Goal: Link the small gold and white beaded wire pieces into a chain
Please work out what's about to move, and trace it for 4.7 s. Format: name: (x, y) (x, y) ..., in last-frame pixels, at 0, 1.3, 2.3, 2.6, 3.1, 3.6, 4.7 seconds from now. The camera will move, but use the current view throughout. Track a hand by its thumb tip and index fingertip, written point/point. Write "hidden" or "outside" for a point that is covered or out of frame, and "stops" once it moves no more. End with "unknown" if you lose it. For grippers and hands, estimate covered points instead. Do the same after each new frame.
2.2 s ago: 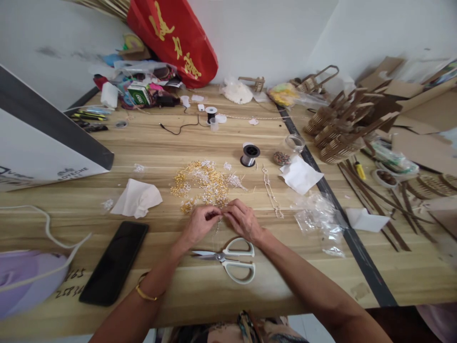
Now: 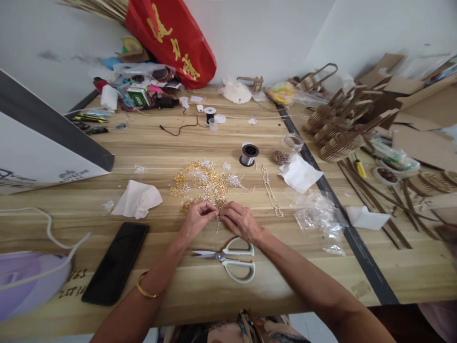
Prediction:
right hand: (223, 218)/(219, 216) (222, 220)/(218, 218) (221, 213)/(218, 208) (222, 212)/(217, 208) (221, 211)/(218, 213) (221, 212)/(218, 214) (223, 206)/(224, 210)

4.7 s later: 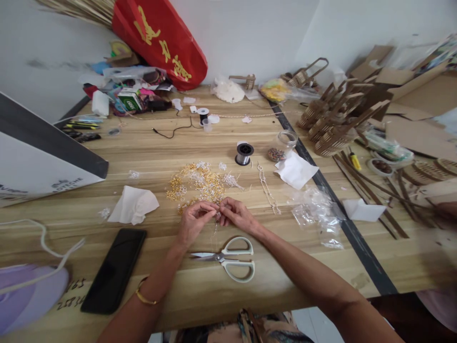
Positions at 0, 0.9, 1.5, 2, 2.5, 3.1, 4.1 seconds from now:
right hand: (219, 207)/(221, 211) (223, 212)/(221, 213) (220, 217)/(216, 218) (219, 218)/(216, 218) (220, 216)/(216, 212) stops

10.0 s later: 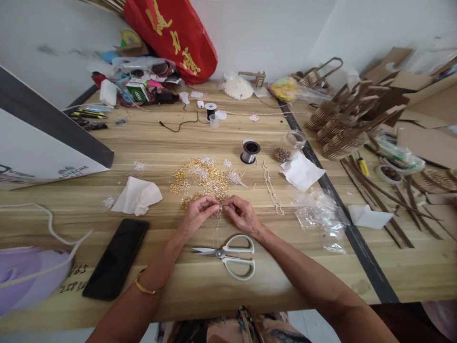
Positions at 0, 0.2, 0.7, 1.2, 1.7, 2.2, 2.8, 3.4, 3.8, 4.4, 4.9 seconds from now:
left hand: (221, 208)/(219, 205) (222, 213)/(221, 206) (221, 212)/(221, 207) (218, 206)/(217, 205) (219, 209)/(220, 210) (222, 211)/(222, 213) (218, 209)/(218, 211) stops
right hand: (225, 208)/(223, 210) (225, 208)/(223, 209) (225, 208)/(223, 209) (230, 202)/(227, 198) (223, 211)/(218, 207) (221, 213)/(219, 210) (221, 212)/(221, 213) (221, 215)/(220, 214) (221, 216)/(222, 215) (221, 217)/(223, 216) (220, 216)/(219, 217)

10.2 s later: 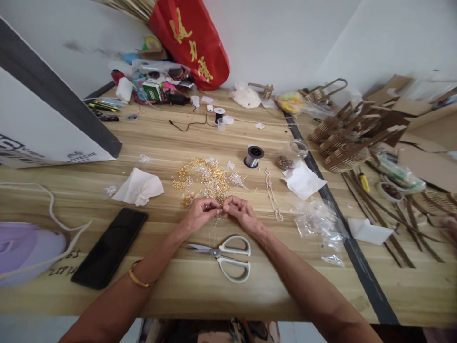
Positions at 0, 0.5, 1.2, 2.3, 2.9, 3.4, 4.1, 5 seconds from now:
right hand: (225, 207)/(225, 210) (240, 196)/(238, 188) (222, 212)/(215, 204) (223, 212)/(218, 212) (225, 210)/(221, 212) (225, 209)/(222, 212) (225, 209)/(221, 213) (225, 205)/(224, 212)

